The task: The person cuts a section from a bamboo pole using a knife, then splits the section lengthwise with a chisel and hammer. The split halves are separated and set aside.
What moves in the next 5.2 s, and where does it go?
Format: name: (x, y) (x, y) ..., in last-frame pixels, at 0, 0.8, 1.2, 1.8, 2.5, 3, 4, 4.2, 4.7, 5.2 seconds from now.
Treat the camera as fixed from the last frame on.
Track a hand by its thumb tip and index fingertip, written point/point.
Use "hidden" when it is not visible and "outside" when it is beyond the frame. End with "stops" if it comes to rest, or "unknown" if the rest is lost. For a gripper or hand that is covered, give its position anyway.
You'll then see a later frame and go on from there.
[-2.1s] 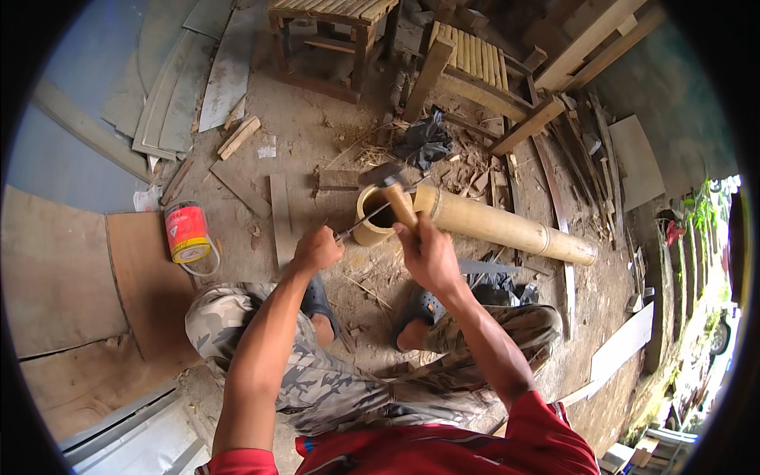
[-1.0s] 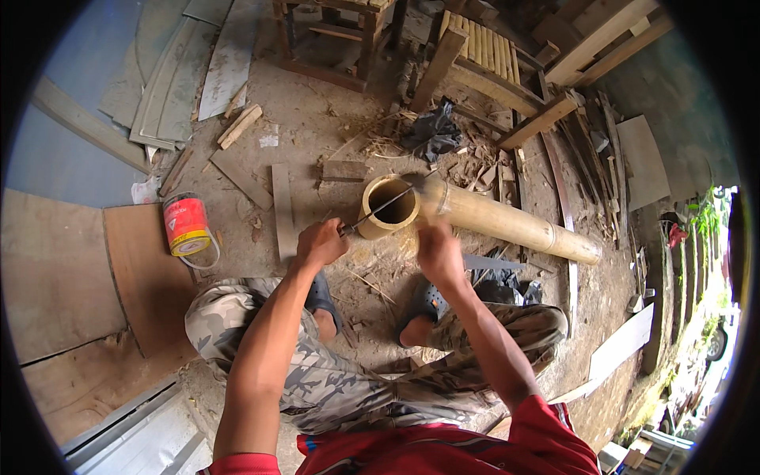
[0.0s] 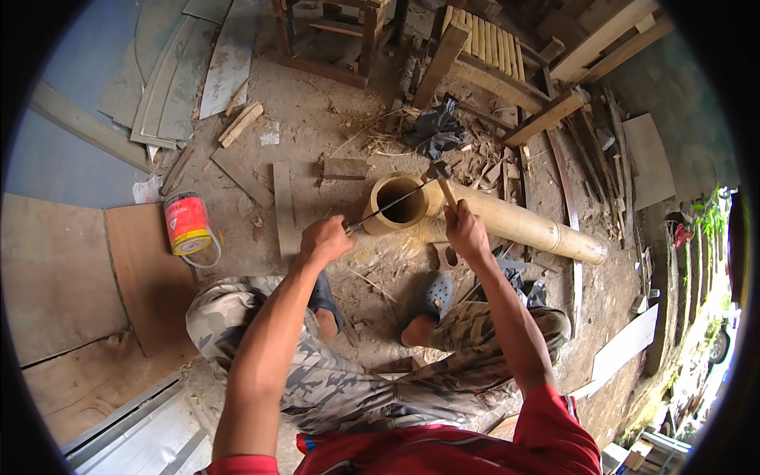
wooden-handled hammer: (446, 190) (414, 246) (399, 268) (417, 267) stops
long machete knife: (387, 207) (371, 204) (365, 201) (362, 187) (313, 201) (343, 215) (351, 201) (348, 202) (348, 204) (357, 206)
brown wooden block: (344, 169) (344, 169) (344, 169) (344, 169) (344, 169) (367, 173) (426, 185) (467, 117) (462, 115) (426, 153)
short bamboo section: (394, 204) (394, 204) (394, 204) (394, 199) (350, 199) stops
left hand: (345, 238)/(336, 226) (339, 243)/(327, 239) (345, 247)/(331, 242) (342, 239)/(325, 249) (299, 261)/(289, 266) (315, 260)/(303, 261) (321, 249)/(309, 248) stops
right hand: (451, 204)/(456, 207) (421, 263)/(423, 259) (416, 281)/(415, 275) (487, 252)/(491, 252) (393, 190)/(392, 187) (359, 202)/(367, 190) (416, 210)/(424, 209) (436, 158)/(459, 150) (438, 158)/(456, 150) (427, 180)/(443, 169)

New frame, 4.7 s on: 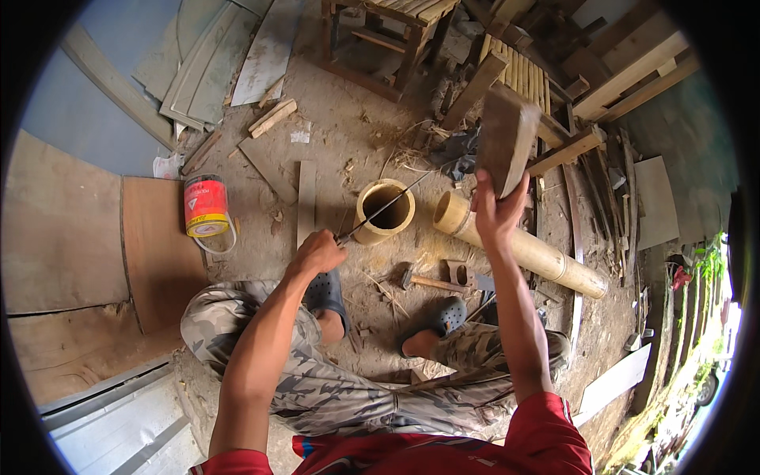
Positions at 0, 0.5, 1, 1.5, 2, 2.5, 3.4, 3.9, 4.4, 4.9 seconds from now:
brown wooden block: (506, 142) (465, 172) (438, 196) (439, 199) (449, 193) (446, 189) (423, 248) (431, 268) stops
left hand: (342, 251)/(330, 249) (341, 251)/(331, 251) (336, 248)/(329, 248) (341, 245)/(329, 244) (336, 243)/(328, 243) (332, 239)/(327, 239) (389, 246)/(377, 260) (367, 201)/(353, 218) (363, 205)/(355, 203) (358, 204)/(356, 210)
right hand: (476, 179)/(492, 175) (460, 199)/(476, 190) (453, 209)/(467, 203) (455, 220)/(464, 211) (456, 210)/(469, 203) (457, 206)/(467, 203) (426, 255)/(438, 256) (373, 257)/(384, 265) (365, 264)/(376, 280) (364, 271)/(371, 277)

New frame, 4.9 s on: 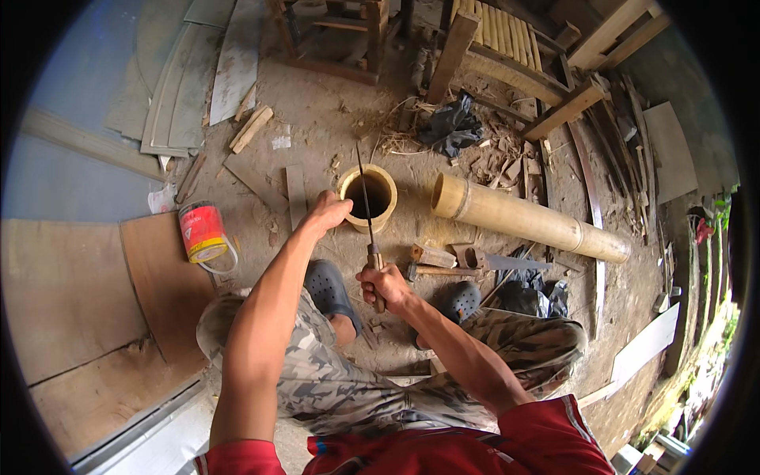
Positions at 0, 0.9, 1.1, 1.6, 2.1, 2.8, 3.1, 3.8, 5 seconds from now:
long machete knife: (368, 216) (340, 248) (344, 230) (356, 268) (361, 247) (369, 252) (385, 247) hidden (421, 314)
short bamboo section: (368, 198) (364, 159) (356, 192) (369, 213) (370, 210) hidden hidden hidden hidden
split bamboo half: hidden hidden hidden hidden hidden (327, 280) (327, 280) (366, 284) (362, 280)
left hand: (346, 204)/(346, 209) (283, 230)/(278, 238) (294, 222)/(291, 218) (288, 216)/(288, 215) (300, 211)/(295, 206) (305, 219)/(285, 219) (320, 257)/(298, 250) (354, 287)/(328, 267) (347, 289)/(337, 295)
right hand: (360, 276)/(367, 281) (400, 247)/(406, 240) (375, 247)/(383, 244) (414, 270)/(421, 269) (389, 265)/(397, 257) (391, 282)/(398, 280) (397, 271)/(405, 268) (413, 296)/(420, 286) (434, 279)/(436, 270)

